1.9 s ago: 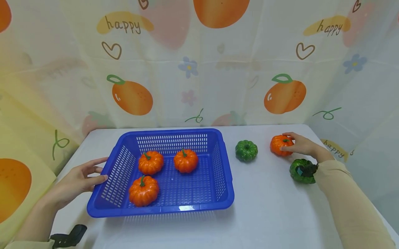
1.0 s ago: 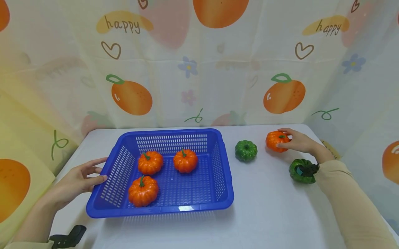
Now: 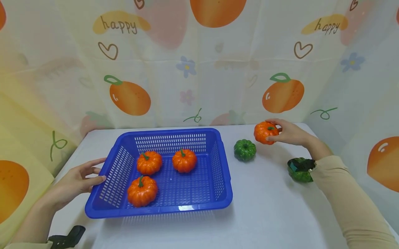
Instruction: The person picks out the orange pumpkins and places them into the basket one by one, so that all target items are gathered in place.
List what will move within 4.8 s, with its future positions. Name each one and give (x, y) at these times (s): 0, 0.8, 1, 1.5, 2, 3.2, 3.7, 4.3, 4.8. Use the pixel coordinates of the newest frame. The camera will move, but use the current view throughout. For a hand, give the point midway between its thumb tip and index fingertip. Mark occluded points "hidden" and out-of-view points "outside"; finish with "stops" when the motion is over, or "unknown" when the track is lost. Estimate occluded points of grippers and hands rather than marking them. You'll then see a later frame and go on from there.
orange pumpkin: (266, 133) (258, 132) (256, 132) (249, 131) (241, 131) (223, 135) (214, 139) (200, 144) (189, 152)
right hand: (261, 130) (253, 129) (251, 129) (244, 129) (237, 129) (215, 134) (209, 137) (194, 143) (184, 150)

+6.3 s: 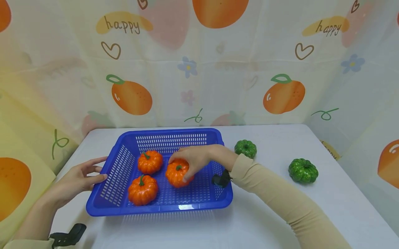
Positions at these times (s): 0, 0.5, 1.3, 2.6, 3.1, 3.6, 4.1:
orange pumpkin: (179, 174) (178, 180) (180, 186) stops
right hand: (173, 172) (171, 178) (173, 185) (175, 185) (175, 185) (173, 182) unknown

